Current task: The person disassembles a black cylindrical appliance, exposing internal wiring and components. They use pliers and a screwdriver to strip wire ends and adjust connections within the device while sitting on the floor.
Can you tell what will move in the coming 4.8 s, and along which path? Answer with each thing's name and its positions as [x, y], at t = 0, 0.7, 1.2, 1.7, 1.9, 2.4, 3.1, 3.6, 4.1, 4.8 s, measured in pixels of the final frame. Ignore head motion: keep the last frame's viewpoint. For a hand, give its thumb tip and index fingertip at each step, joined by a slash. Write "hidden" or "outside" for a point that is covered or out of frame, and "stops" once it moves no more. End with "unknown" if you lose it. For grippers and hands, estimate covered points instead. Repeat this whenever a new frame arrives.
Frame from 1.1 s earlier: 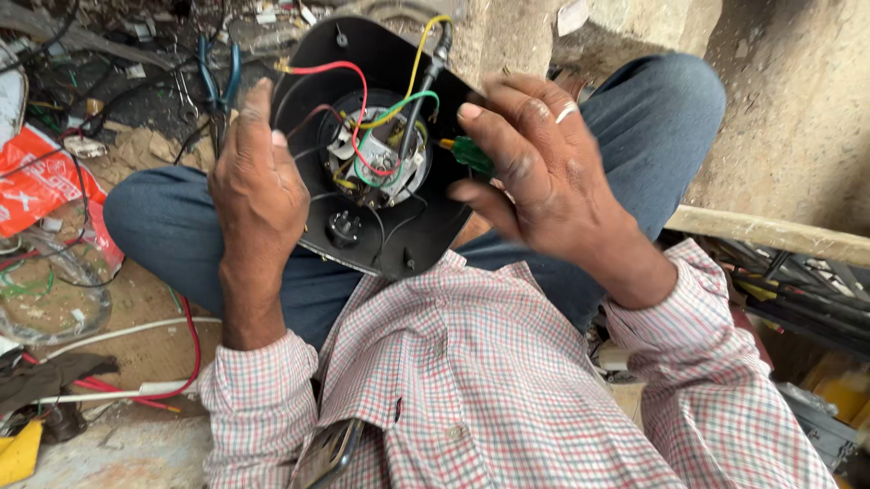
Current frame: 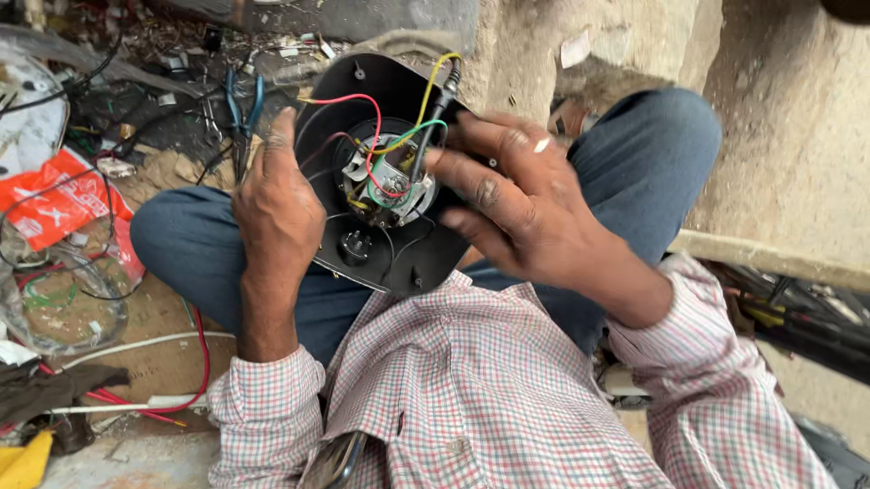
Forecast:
black appliance housing with motor and wires: [390, 177] [391, 171] [391, 166] [391, 165] [390, 162] [393, 165] [397, 186] [401, 165] [404, 170] [432, 164]
green-handled screwdriver: hidden hidden [439, 159] [444, 169] [446, 169] [452, 170] [461, 172] [477, 152] [459, 171] [655, 80]
left hand: [285, 160]/[279, 102] [286, 157]/[281, 105] [287, 159]/[281, 102] [286, 158]/[280, 102] [285, 156]/[278, 100] [289, 158]/[283, 101] [299, 177]/[294, 122] [294, 152]/[287, 100] [300, 162]/[295, 117] [422, 180]/[369, 119]
right hand: [448, 218]/[428, 155] [452, 213]/[422, 159] [457, 198]/[432, 162] [428, 174]/[432, 133] [461, 192]/[452, 155] [469, 172]/[443, 148] [455, 172]/[462, 144] [475, 146]/[494, 116] [460, 184]/[465, 144] [689, 110]/outside

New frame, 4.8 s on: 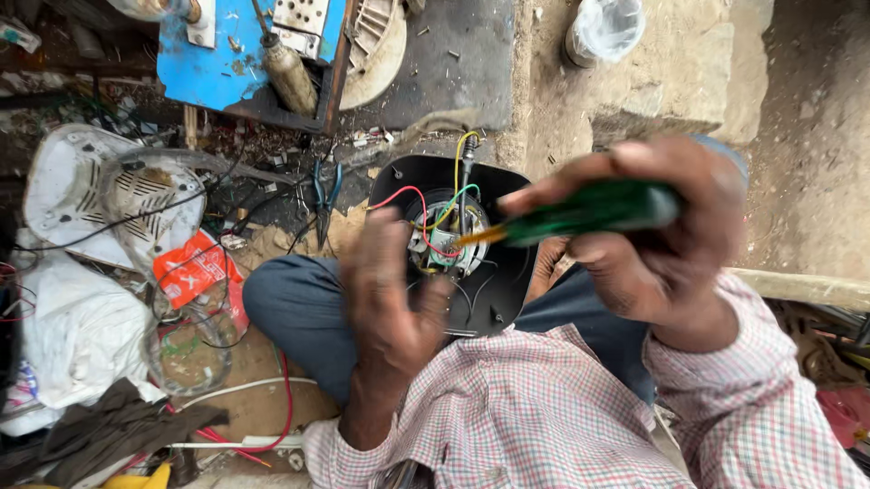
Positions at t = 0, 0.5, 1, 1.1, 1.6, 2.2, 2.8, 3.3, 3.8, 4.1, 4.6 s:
black appliance housing with motor and wires: [451, 242] [451, 242] [451, 242] [451, 242] [451, 242] [448, 257] [446, 257] [460, 251] [459, 255] [446, 256] [447, 259]
green-handled screwdriver: [523, 230] [284, 296] [272, 299] [245, 307] [342, 304] [232, 265] [263, 249] [265, 248] [265, 250] [290, 229] [327, 238]
small metal screw: hidden hidden hidden hidden hidden [285, 256] [311, 244] [314, 244] [312, 248] hidden hidden
left hand: [422, 275]/[378, 238] [293, 293]/[283, 303] [275, 286]/[273, 299] [265, 286]/[269, 295] [357, 283]/[344, 277] [279, 264]/[273, 254] [305, 250]/[298, 244] [308, 252]/[300, 243] [305, 252]/[298, 244] [323, 241]/[324, 232] [343, 255]/[319, 240]
right hand: [557, 242]/[589, 150] [456, 69]/[463, 54] unknown

